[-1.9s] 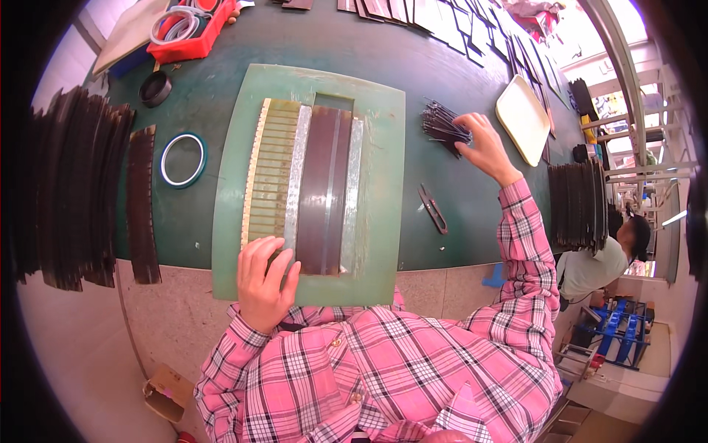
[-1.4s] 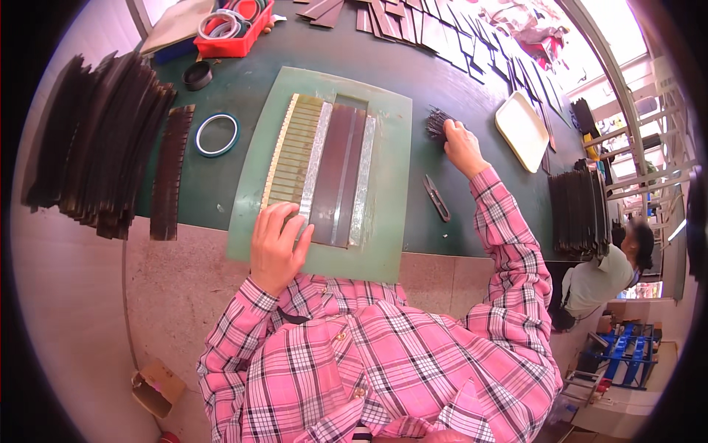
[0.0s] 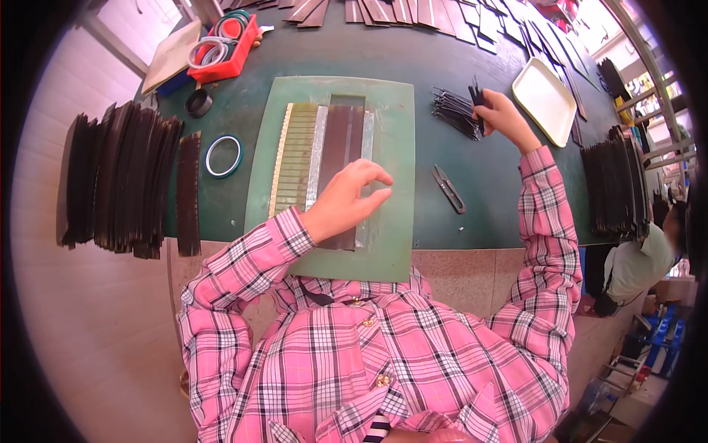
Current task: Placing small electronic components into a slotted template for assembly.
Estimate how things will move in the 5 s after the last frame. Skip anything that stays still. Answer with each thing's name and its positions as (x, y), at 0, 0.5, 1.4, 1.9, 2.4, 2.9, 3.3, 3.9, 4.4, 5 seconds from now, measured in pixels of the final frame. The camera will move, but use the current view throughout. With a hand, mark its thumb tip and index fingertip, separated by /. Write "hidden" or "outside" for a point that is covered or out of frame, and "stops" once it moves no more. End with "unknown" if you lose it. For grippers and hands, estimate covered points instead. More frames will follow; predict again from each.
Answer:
bundle of short black wires: (478, 105) (410, 132) (421, 153) (408, 159) (379, 179) (393, 179) (372, 109) (373, 112) (400, 107) (374, 136)
short black wire: hidden hidden hidden hidden hidden (360, 192) (340, 133) (345, 127) (356, 124) (346, 121)
left hand: (384, 193)/(387, 182) (398, 158)/(410, 159) (352, 143)/(353, 127) (342, 130)/(351, 111) (359, 188)/(358, 186) (343, 188)/(345, 192) (317, 136)/(314, 133) (321, 133)/(323, 126) (326, 143)/(339, 126) (336, 156)/(338, 166)
right hand: (475, 110)/(476, 110) (403, 141)/(395, 140) (404, 156)/(406, 158) (393, 154)/(400, 168) (364, 188)/(363, 194) (383, 192)/(380, 197) (364, 125)/(369, 131) (368, 125)/(371, 131) (392, 121)/(395, 125) (367, 152)/(370, 159)

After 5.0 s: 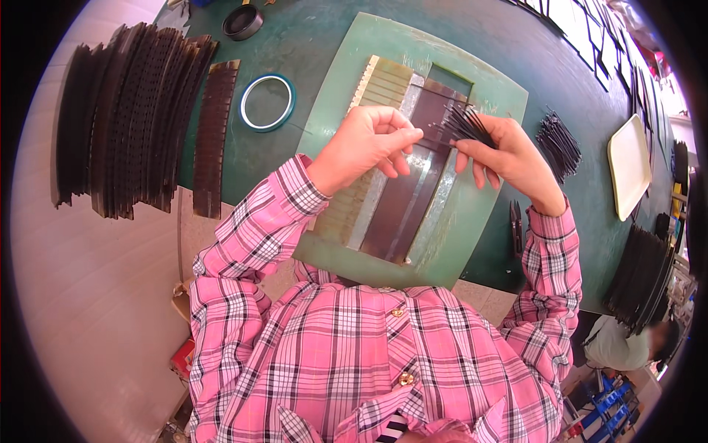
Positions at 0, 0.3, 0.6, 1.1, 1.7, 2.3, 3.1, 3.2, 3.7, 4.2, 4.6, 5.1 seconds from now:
bundle of short black wires: (471, 127) (469, 97) (468, 94) (472, 95) (469, 130) (457, 102) (465, 136) (454, 126) (457, 109) (469, 119) (443, 110) (449, 109)
short black wire: (439, 141) (432, 103) (431, 99) (442, 103) stops
short black wire: hidden hidden hidden hidden (437, 140) (430, 109) (438, 110) stops
short black wire: hidden hidden hidden hidden hidden hidden (430, 142) (422, 135) (426, 116) (433, 118) (419, 120) (432, 118)
left hand: (421, 132)/(416, 141) (404, 104)/(397, 98) (402, 104)/(402, 100) (399, 110)/(416, 98) (421, 128)/(417, 134) (400, 113)/(407, 100) (411, 132)/(407, 143) (405, 127)/(401, 134) (396, 120)/(400, 109) (393, 121)/(406, 104) (391, 124)/(397, 116) (391, 135)/(411, 117)
right hand: (459, 143)/(457, 150) (458, 111)/(459, 119) (459, 104)/(460, 114) (467, 105)/(467, 113) (459, 143)/(458, 150) (450, 116)/(450, 123) (455, 152)/(454, 158) (447, 142)/(446, 149) (451, 121)/(450, 129) (465, 136)/(463, 139) (438, 125)/(443, 134) (447, 124)/(450, 132)

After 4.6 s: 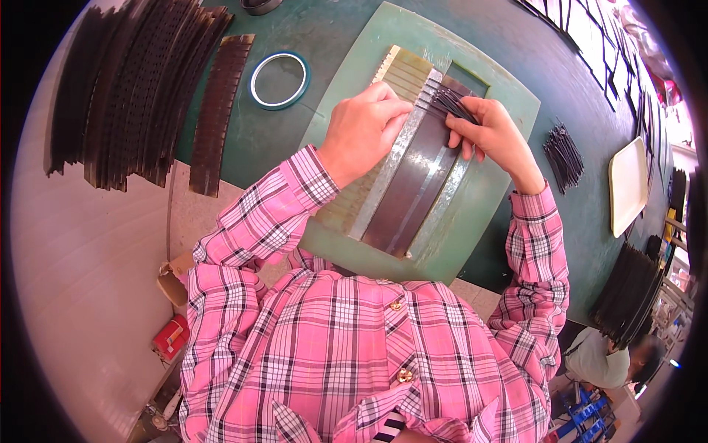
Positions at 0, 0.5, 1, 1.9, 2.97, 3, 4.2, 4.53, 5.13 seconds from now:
bundle of short black wires: (456, 106) (461, 107) (462, 164) (464, 122) (461, 158) (458, 157) (473, 158) (457, 171) (462, 135)
short black wire: (433, 113) (445, 112) (452, 112) stops
short black wire: hidden hidden hidden (433, 123) (449, 119) stops
short black wire: hidden hidden hidden hidden (432, 163) (429, 161) (446, 125) stops
short black wire: hidden hidden hidden hidden hidden hidden hidden (438, 170) (429, 136)
left hand: (403, 114)/(410, 107) (401, 125)/(423, 110) (445, 168)/(443, 166) (398, 121)/(401, 113) (413, 153)/(410, 156) (407, 150)/(403, 153) (437, 161)/(440, 150) (421, 163)/(418, 164) (396, 138)/(397, 127)
right hand: (449, 120)/(452, 130) (458, 120)/(460, 129) (450, 178)/(451, 185) (458, 132)/(458, 142) (457, 173)/(454, 178) (457, 172)/(453, 177) (469, 170)/(470, 176) (454, 182)/(451, 188) (457, 147)/(458, 155)

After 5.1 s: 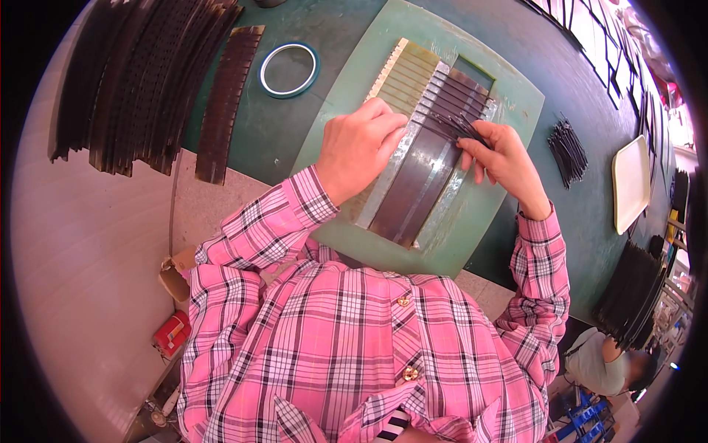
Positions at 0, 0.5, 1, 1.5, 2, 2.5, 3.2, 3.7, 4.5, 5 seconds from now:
bundle of short black wires: (467, 131) (466, 127) (468, 164) (466, 132) (463, 130) (473, 147) (464, 140) (463, 172) (453, 143) (454, 184)
short black wire: hidden hidden (448, 171) (430, 137) (439, 135) stops
short black wire: hidden hidden hidden hidden hidden hidden hidden (433, 176) (434, 140) (439, 139)
left hand: (401, 132)/(402, 121) (396, 136)/(415, 122) (434, 165)/(430, 167) (399, 133)/(398, 123) (395, 141)/(414, 127) (396, 137)/(410, 124) (390, 149)/(412, 131) (414, 165)/(410, 172) (386, 155)/(407, 139) (437, 186)/(438, 174)
right hand: (462, 142)/(462, 150) (467, 141)/(472, 154) (462, 176)/(459, 187) (462, 147)/(461, 156) (458, 144)/(460, 154) (470, 158)/(468, 161) (462, 153)/(466, 160) (456, 187)/(459, 195) (454, 156)/(456, 167) (446, 194)/(442, 196)

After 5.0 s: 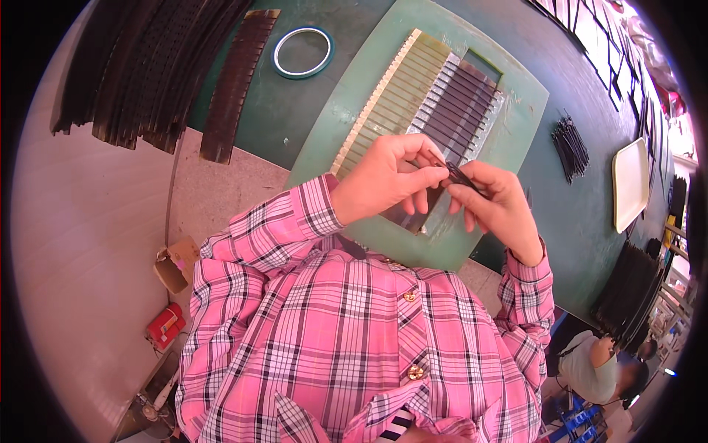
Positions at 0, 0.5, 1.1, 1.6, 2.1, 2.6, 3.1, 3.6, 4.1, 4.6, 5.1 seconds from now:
bundle of short black wires: (461, 177) (457, 174) (461, 150) (484, 152) (449, 181) (450, 150) (452, 150) (455, 182) (444, 155) (448, 155) (445, 187)
short black wire: hidden (428, 172) (431, 145) (441, 143) stops
short black wire: hidden hidden hidden hidden (425, 186) (420, 151) (432, 147) (442, 147) stops
short black wire: hidden hidden hidden hidden hidden hidden hidden (440, 181) (416, 155) (430, 155) (443, 151)
left hand: (445, 178)/(445, 167) (406, 160)/(404, 160) (396, 145)/(401, 135) (397, 151)/(416, 134) (407, 175)/(405, 179) (391, 150)/(391, 139) (392, 152)/(408, 139) (426, 171)/(425, 172) (390, 152)/(390, 142) (387, 160)/(408, 146) (436, 191)/(439, 181)
right hand: (453, 187)/(449, 190) (454, 184)/(453, 194) (458, 161)/(459, 168) (481, 166)/(480, 172) (449, 193)/(443, 197) (449, 162)/(448, 167) (452, 160)/(451, 162) (456, 193)/(456, 195) (443, 164)/(442, 172) (450, 163)/(448, 169) (456, 195)/(448, 177)

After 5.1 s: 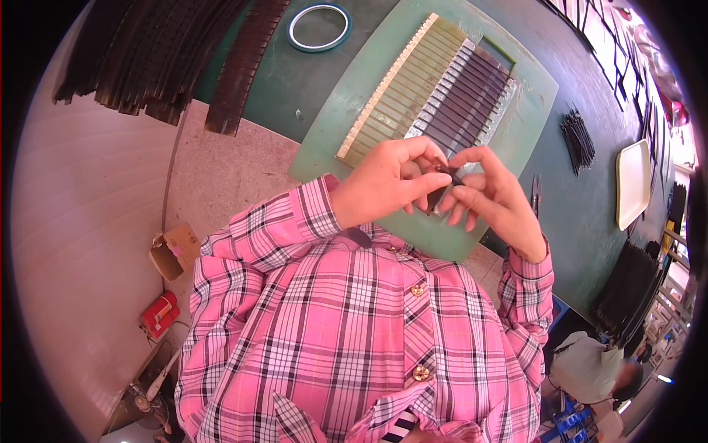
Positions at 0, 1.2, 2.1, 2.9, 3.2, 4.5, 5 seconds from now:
bundle of short black wires: (452, 176) (458, 142) (449, 176) (452, 144) (481, 154) (447, 153) (475, 179)
short black wire: hidden hidden (442, 179) (436, 142) (447, 148) stops
left hand: (443, 180)/(446, 170) (405, 141)/(410, 130) (425, 170)/(422, 168) (400, 142)/(413, 128) (402, 146)/(423, 130) (395, 150)/(413, 136) (394, 151)/(416, 135)
right hand: (464, 185)/(456, 166) (463, 155)/(462, 164) (459, 189)/(455, 192) (462, 158)/(461, 165) (485, 166)/(484, 173) (460, 161)/(457, 167) (483, 190)/(478, 190)

